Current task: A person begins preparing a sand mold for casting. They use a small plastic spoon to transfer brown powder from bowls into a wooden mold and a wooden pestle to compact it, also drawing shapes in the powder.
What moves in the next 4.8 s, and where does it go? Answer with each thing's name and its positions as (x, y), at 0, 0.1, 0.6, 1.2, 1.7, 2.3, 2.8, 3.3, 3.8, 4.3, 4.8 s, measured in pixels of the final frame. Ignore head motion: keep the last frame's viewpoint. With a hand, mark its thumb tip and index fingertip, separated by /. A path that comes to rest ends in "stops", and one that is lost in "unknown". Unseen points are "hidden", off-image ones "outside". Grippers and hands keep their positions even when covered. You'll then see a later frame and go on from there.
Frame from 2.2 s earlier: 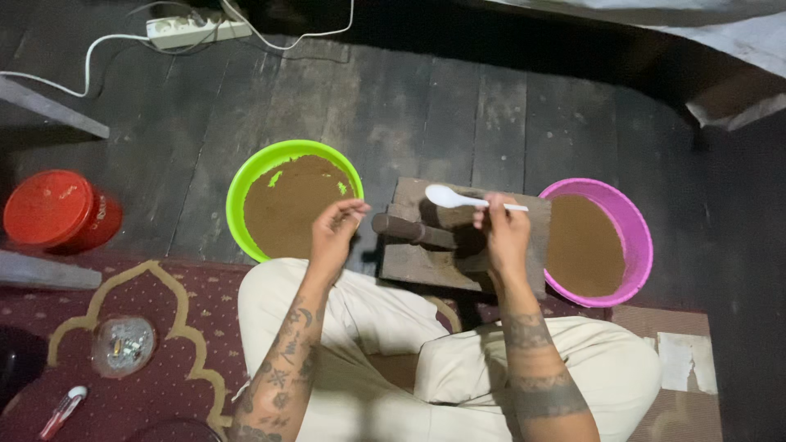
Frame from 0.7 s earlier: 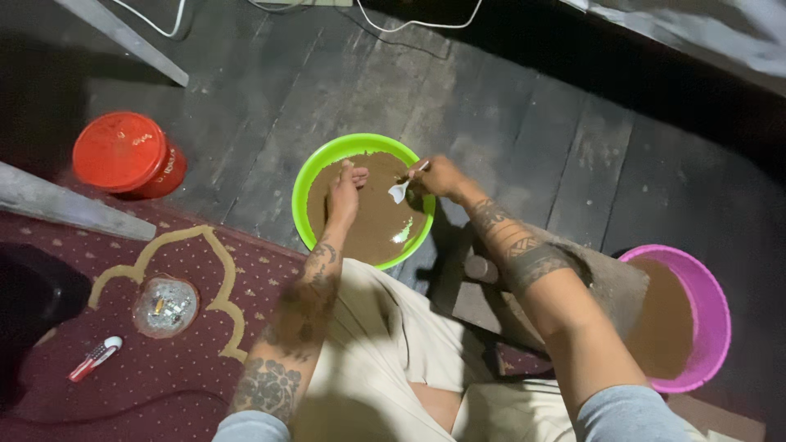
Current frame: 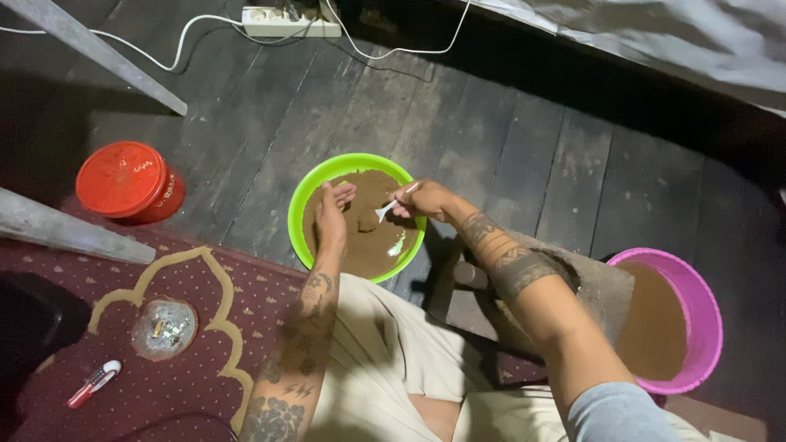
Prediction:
small white plastic spoon: (388, 206) (390, 200) (420, 198) (478, 207) (613, 286) (580, 300) (571, 306) (567, 309) (580, 302) (543, 258) (422, 210)
dark wooden pestle: (474, 276) (474, 276) (474, 276) (474, 276) (474, 276) (474, 276) (474, 276) (485, 276) (480, 291) stops
left hand: (325, 184)/(352, 185) (322, 183)/(350, 183) (335, 190)/(361, 181) (384, 196)/(408, 183) (555, 270)/(585, 239) (521, 270)/(538, 263) (503, 300)/(504, 293) (483, 264)/(475, 256) (472, 286)/(489, 283) (422, 246)/(446, 243) (347, 193)/(364, 198)
right hand: (396, 195)/(391, 198) (403, 188)/(397, 191) (436, 188)/(425, 189) (504, 201)/(489, 199) (647, 292)/(627, 281) (595, 312)/(586, 300) (595, 314)/(581, 305) (595, 315)/(576, 307) (608, 310)/(592, 304) (566, 264)/(556, 256) (437, 208)/(432, 202)

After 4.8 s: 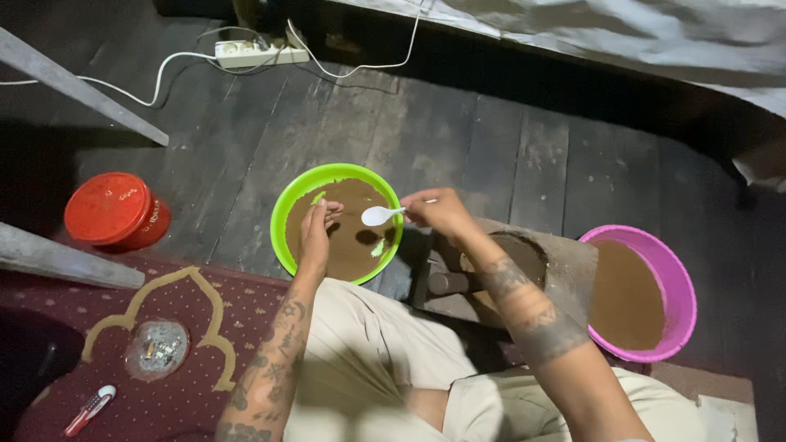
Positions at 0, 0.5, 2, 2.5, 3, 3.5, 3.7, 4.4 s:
small white plastic spoon: (394, 211) (375, 218) (386, 213) (366, 227) (382, 217) (449, 220) (489, 233) (527, 283)
left hand: (321, 201)/(339, 205) (323, 195)/(339, 205) (320, 193)/(337, 201) (320, 195)/(341, 201) (316, 200)/(340, 194) (372, 200)/(392, 190) (406, 200)/(427, 191) (523, 247)/(514, 231)
right hand: (408, 208)/(403, 203) (385, 211)/(385, 209) (395, 217)/(402, 215) (370, 223)/(376, 229) (385, 212)/(394, 222) (461, 216)/(458, 222) (508, 233)/(501, 239) (542, 298)/(533, 293)

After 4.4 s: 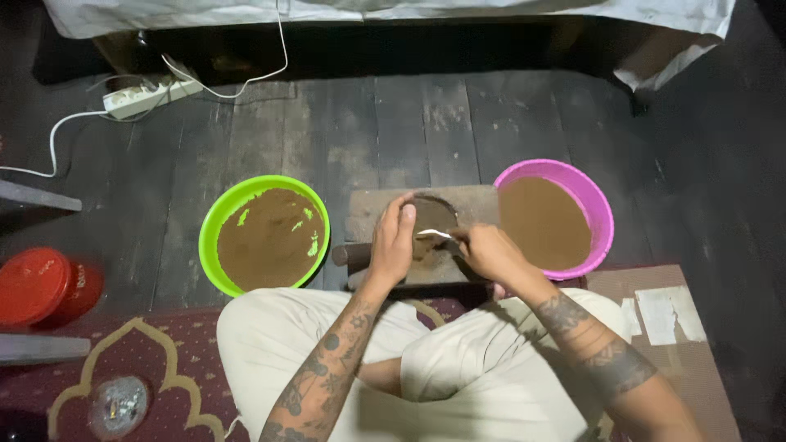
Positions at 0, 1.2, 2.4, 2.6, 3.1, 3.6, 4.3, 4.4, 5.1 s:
small white plastic spoon: (442, 235) (361, 195) (304, 229) (311, 238) (296, 232) (296, 216) (385, 203) (410, 207) (446, 226)
left hand: (409, 201)/(411, 191) (262, 218)/(286, 195) (220, 221)/(249, 221) (217, 217)/(249, 218) (217, 219)/(249, 218) (210, 224)/(238, 214) (284, 196)/(315, 179) (307, 189)/(340, 176) (399, 206)/(407, 193)
right hand: (456, 244)/(453, 242) (377, 198)/(375, 202) (310, 226)/(309, 227) (316, 233)/(316, 235) (293, 225)/(303, 232) (296, 210)/(307, 218) (387, 193)/(389, 197) (415, 197)/(416, 204) (458, 230)/(456, 226)

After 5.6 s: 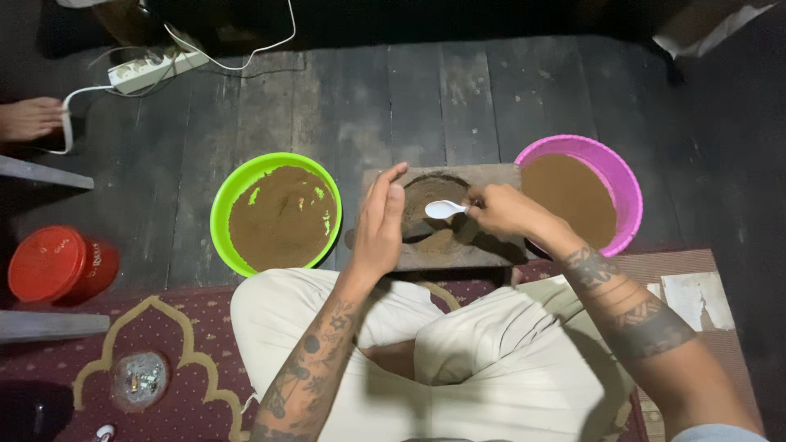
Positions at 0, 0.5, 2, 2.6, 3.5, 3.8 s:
small white plastic spoon: (456, 209) (459, 207) (471, 216) (602, 222) (582, 230) (586, 232)
left hand: (395, 185)/(407, 163) (346, 176)/(382, 171) (340, 185)/(373, 181) (559, 176)/(563, 170) (581, 173)/(569, 168) (576, 170)/(563, 169)
right hand: (470, 212)/(467, 208) (471, 210)/(471, 212) (482, 219)/(479, 223) (618, 236)/(607, 234) (594, 231)/(590, 238) (596, 232)/(592, 239)

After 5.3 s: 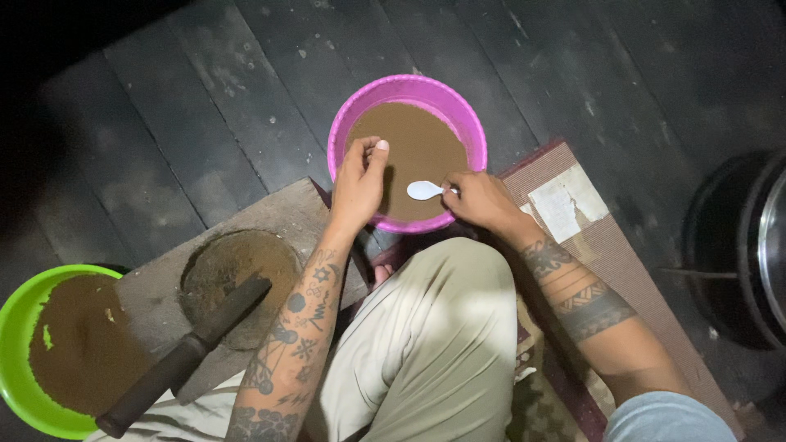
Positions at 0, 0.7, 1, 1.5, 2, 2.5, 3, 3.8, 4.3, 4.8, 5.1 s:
small white plastic spoon: (436, 190) (440, 186) (418, 188) (422, 168) (437, 151) (441, 149) (439, 147) (436, 150) (399, 148) (426, 151) (430, 155)
left hand: (383, 144)/(381, 141) (353, 130)/(362, 129) (356, 131)/(365, 130) (340, 129)/(360, 128) (342, 128)/(362, 127) (345, 128)/(365, 127) (346, 130)/(365, 131) (339, 128)/(353, 126) (332, 129)/(353, 128) (335, 128)/(354, 127) (338, 128)/(356, 126)
right hand: (443, 191)/(446, 193) (445, 191)/(447, 190) (424, 189)/(427, 190) (430, 174)/(430, 169) (447, 164)/(439, 158) (454, 162)/(448, 154) (448, 161)/(444, 150) (447, 163)/(442, 153) (412, 152)/(405, 147) (438, 161)/(433, 154) (442, 168)/(436, 159)

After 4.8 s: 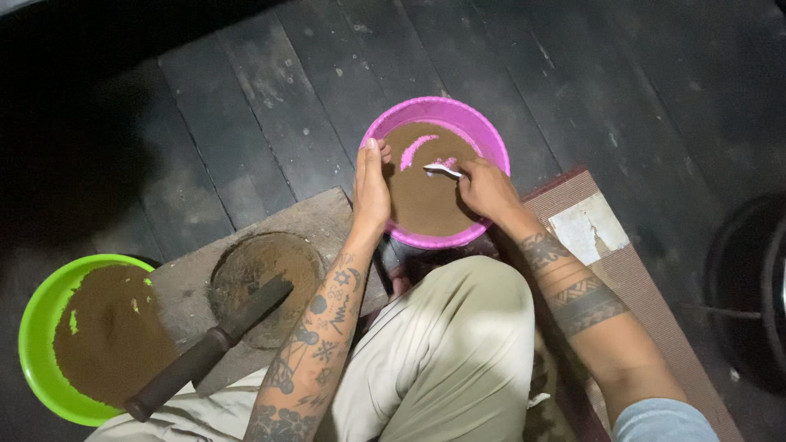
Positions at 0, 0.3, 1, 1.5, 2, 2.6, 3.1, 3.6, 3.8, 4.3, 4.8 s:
small white plastic spoon: (448, 171) (452, 174) (453, 181) (456, 179) (456, 192) (445, 150) (451, 194) (458, 194) (456, 189) (455, 193) (453, 207)
right hand: (460, 181)/(455, 173) (464, 187)/(458, 178) (468, 193)/(460, 182) (469, 191)/(463, 183) (467, 200)/(462, 191) (449, 163)/(446, 153) (465, 201)/(462, 194) (469, 204)/(466, 197) (471, 195)/(465, 187) (469, 202)/(465, 195) (468, 210)/(467, 211)

